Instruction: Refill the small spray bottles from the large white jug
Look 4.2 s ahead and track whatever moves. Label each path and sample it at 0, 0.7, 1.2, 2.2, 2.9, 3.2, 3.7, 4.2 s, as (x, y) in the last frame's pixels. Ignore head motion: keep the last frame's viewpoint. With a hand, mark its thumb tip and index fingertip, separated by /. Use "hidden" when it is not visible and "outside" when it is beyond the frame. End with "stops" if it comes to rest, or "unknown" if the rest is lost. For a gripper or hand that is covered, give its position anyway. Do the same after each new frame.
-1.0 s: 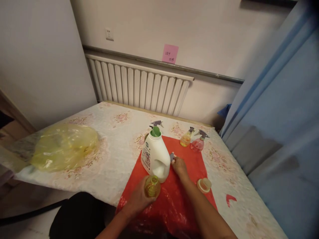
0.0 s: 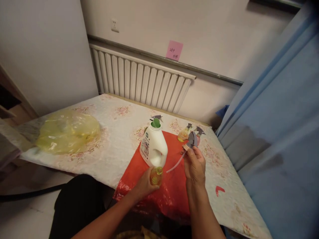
gray spray head with tube: (191, 141) (179, 141) (164, 167) (162, 164) (163, 164) (161, 163) (162, 164) (162, 162)
right hand: (189, 148)/(189, 145) (175, 149)/(176, 145) (161, 172)/(161, 166) (159, 172)/(160, 168) (158, 171)/(161, 166) (159, 172)/(158, 166) (155, 177)/(160, 166) (155, 180)/(157, 170)

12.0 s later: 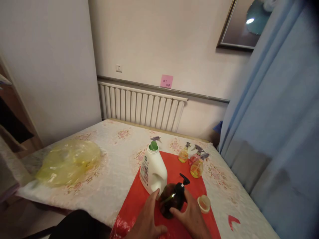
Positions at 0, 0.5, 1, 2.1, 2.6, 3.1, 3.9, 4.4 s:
dark brown bottle: (171, 200) (163, 208) (164, 221) (162, 236) (161, 235) (154, 231) (142, 206) (137, 198)
black pump head with tube: (183, 182) (174, 190) (175, 203) (171, 201) (168, 204) (179, 187) (174, 178) hidden
left hand: (159, 230)/(158, 190) (164, 222)/(154, 192) (162, 235)/(158, 200) outside/(164, 209) outside/(164, 215) outside/(155, 212) (137, 222)/(148, 191) (125, 207)/(147, 186)
right hand: (174, 208)/(176, 186) (165, 220)/(169, 195) (171, 204)/(169, 198) (171, 211)/(169, 200) (168, 211)/(167, 201) (180, 191)/(181, 182) (175, 183)/(175, 180) unknown

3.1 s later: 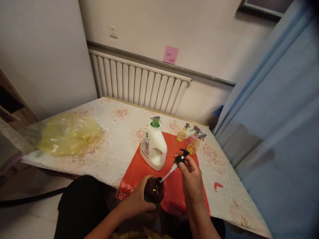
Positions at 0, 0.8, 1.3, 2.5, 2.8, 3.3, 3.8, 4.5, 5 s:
large white jug: (153, 146) (153, 146) (153, 146) (147, 142) (145, 136) (165, 132) (179, 160) (182, 170) (181, 173)
dark brown bottle: (154, 191) (143, 173) (138, 167) (132, 168) (132, 168) (139, 160) (143, 159) (144, 161) (143, 162)
black pump head with tube: (181, 157) (173, 153) hidden hidden (153, 152) stops
left hand: (153, 207)/(155, 178) (140, 184)/(148, 162) (128, 173)/(147, 158) (124, 174)/(143, 161) (125, 174)/(144, 161) (135, 168)/(144, 152) (141, 169)/(146, 151) (141, 172)/(147, 154) (140, 173)/(146, 155)
right hand: (180, 161)/(181, 155) (172, 157)/(173, 154) unknown

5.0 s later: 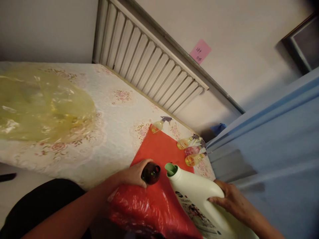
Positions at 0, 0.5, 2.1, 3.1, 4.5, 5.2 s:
large white jug: (204, 204) (201, 202) (201, 198) stops
right hand: (208, 198)/(211, 196) (204, 196)/(207, 194) (203, 191)/(208, 189) stops

